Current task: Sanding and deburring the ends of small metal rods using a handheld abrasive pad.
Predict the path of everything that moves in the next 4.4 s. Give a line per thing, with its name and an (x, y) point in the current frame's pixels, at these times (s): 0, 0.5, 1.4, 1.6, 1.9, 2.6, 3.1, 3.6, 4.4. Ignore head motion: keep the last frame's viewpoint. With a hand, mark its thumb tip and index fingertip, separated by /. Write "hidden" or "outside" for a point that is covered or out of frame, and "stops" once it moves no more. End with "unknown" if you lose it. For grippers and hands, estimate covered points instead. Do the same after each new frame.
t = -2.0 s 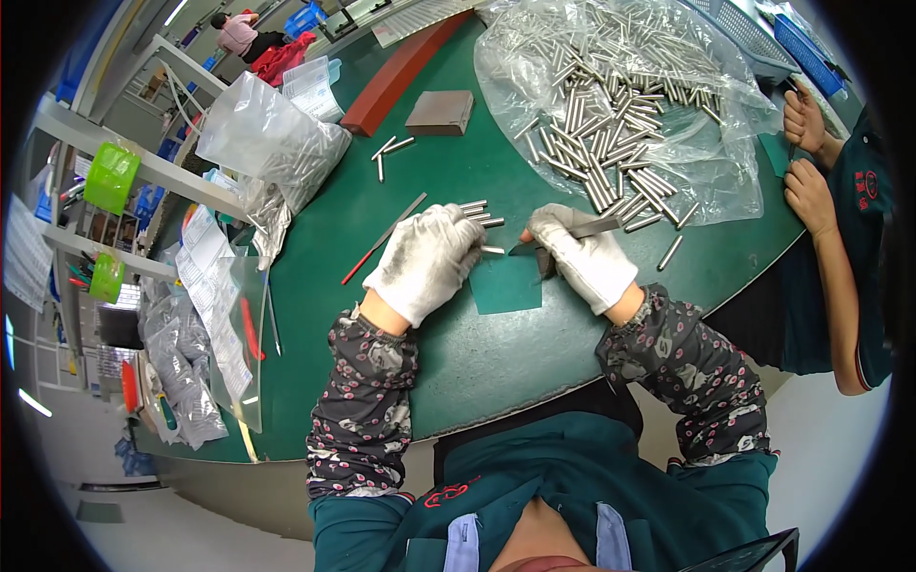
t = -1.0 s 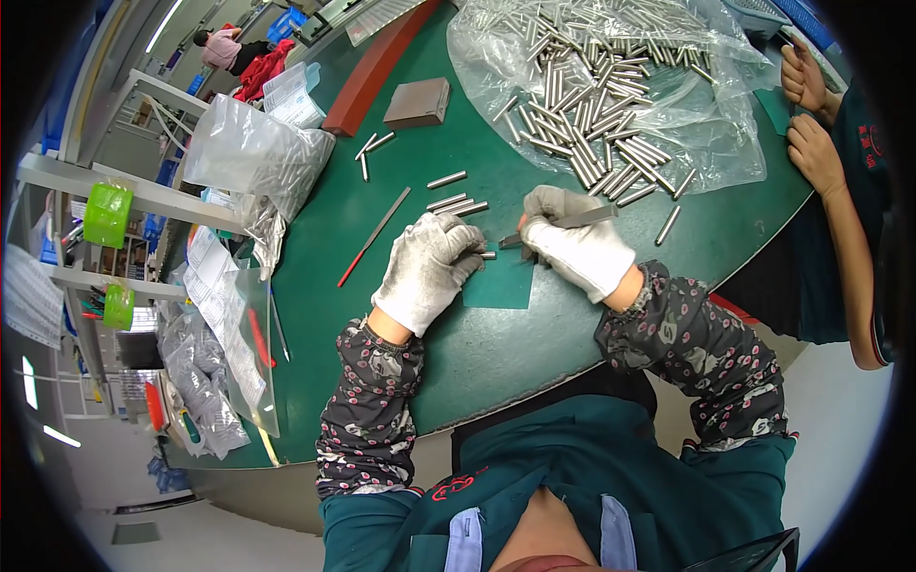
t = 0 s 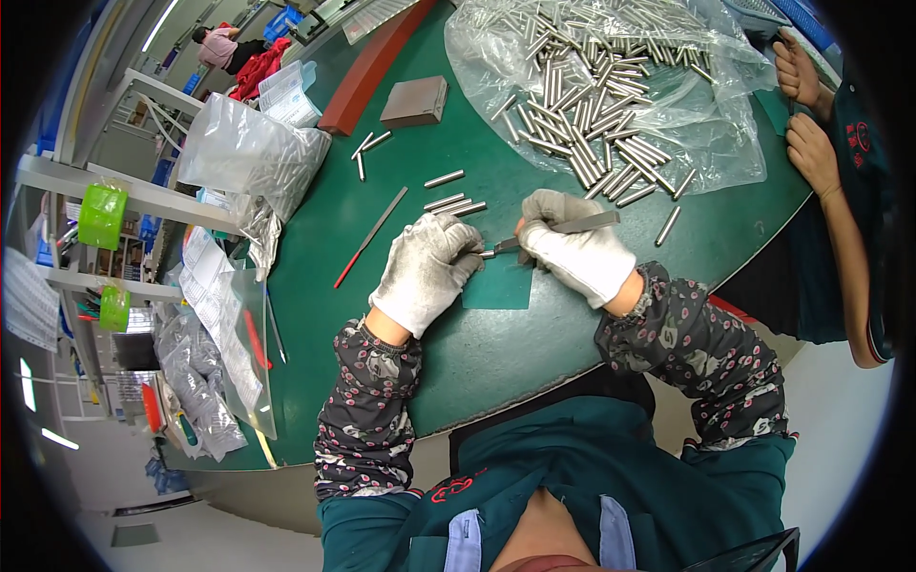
left hand: (471, 262)/(472, 250) (474, 264)/(475, 249) (469, 257)/(473, 237) (469, 254)/(474, 237) (471, 256)/(475, 240) (477, 255)/(477, 238) (477, 255)/(476, 239) (474, 254)/(476, 238) (475, 249)/(476, 231)

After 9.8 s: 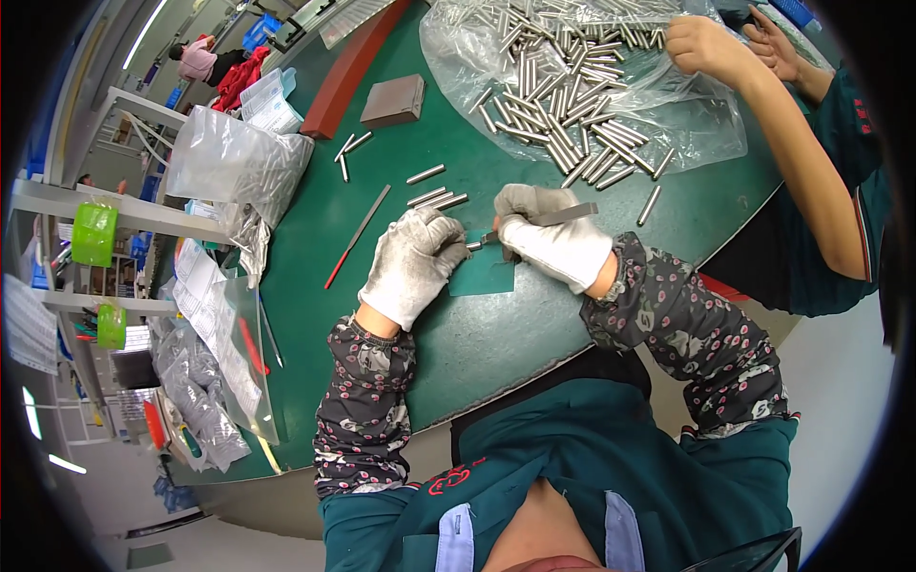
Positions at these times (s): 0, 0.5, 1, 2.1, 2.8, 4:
flat metal scraper blade: (540, 222) (536, 225) (536, 223) (531, 233) (537, 217) (548, 205)

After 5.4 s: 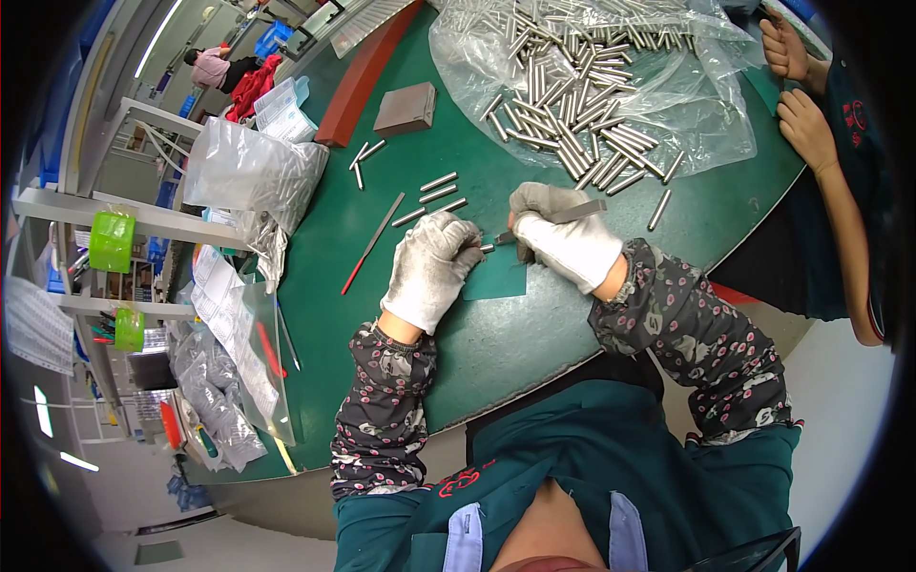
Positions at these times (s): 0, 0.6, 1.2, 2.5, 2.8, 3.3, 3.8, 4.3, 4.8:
flat metal scraper blade: (551, 220) (547, 224) (512, 210) (513, 197) (513, 210) (516, 220) stops
right hand: (517, 219)/(510, 226) (512, 225)/(506, 230) (483, 223)/(478, 219) (522, 137)/(503, 173) (523, 161)/(524, 206) (528, 148)/(531, 208) (533, 151)/(539, 203) (527, 157)/(537, 206) (531, 162)/(539, 212)

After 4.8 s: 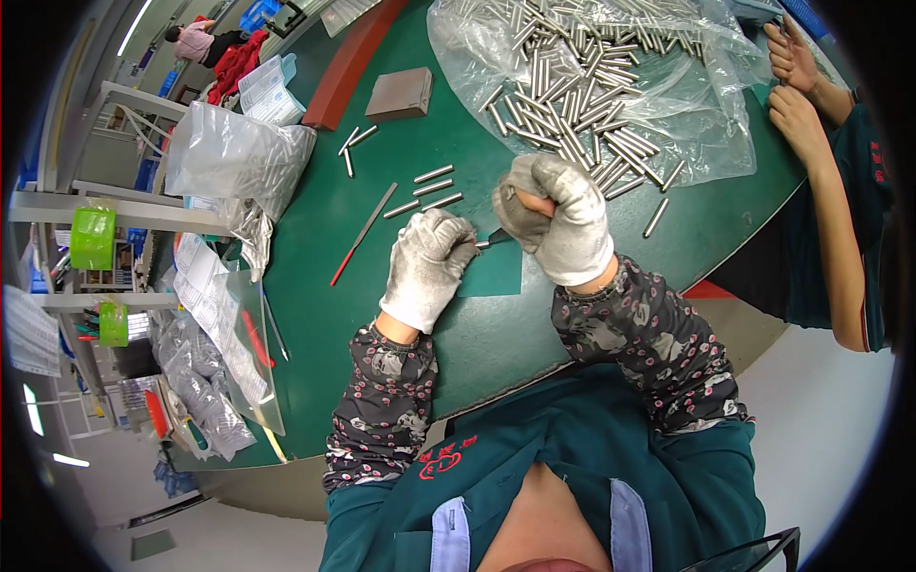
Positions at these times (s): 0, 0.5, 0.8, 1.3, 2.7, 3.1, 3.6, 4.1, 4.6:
flat metal scraper blade: (515, 222) (513, 212) hidden hidden hidden hidden (497, 198) (517, 217) (511, 218)
small steel rod: (475, 246) (482, 249) (482, 246) (487, 251) (503, 266) (495, 253) (487, 230) (481, 240) (482, 240)
clear plastic bag of steel rods: (590, 77) (590, 77) (590, 77) (588, 15) (564, 19) (553, 6) (575, 32) stops
left hand: (474, 252)/(469, 237) (476, 249)/(471, 244) (479, 247)/(475, 238) (486, 255)/(482, 244) (500, 270)/(494, 254) (494, 261)/(486, 250) (481, 234)/(476, 225) (472, 243)/(468, 233) (472, 243)/(469, 235)
right hand: (536, 163)/(540, 213) (530, 164)/(537, 213) (507, 86)/(523, 28) (505, 72)/(524, 13) outside outside (573, 65)/(550, 140) (543, 135)/(547, 197) (539, 134)/(544, 196)

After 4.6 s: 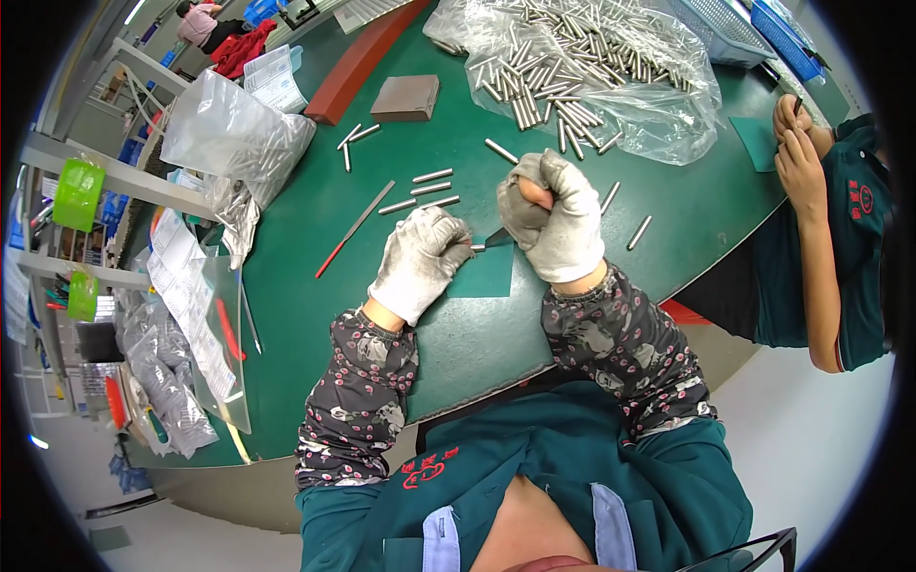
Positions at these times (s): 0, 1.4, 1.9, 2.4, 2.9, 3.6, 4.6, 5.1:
small steel rod: (472, 247) hidden (468, 249) (467, 248) (467, 247) (466, 246) (448, 236) (435, 225)
right hand: (546, 148)/(544, 205) (489, 205)/(501, 242) (554, 158)/(548, 207) (550, 160)/(538, 207) (546, 163)/(539, 214) (554, 157)/(537, 195) (541, 160)/(530, 199) (547, 157)/(541, 202)

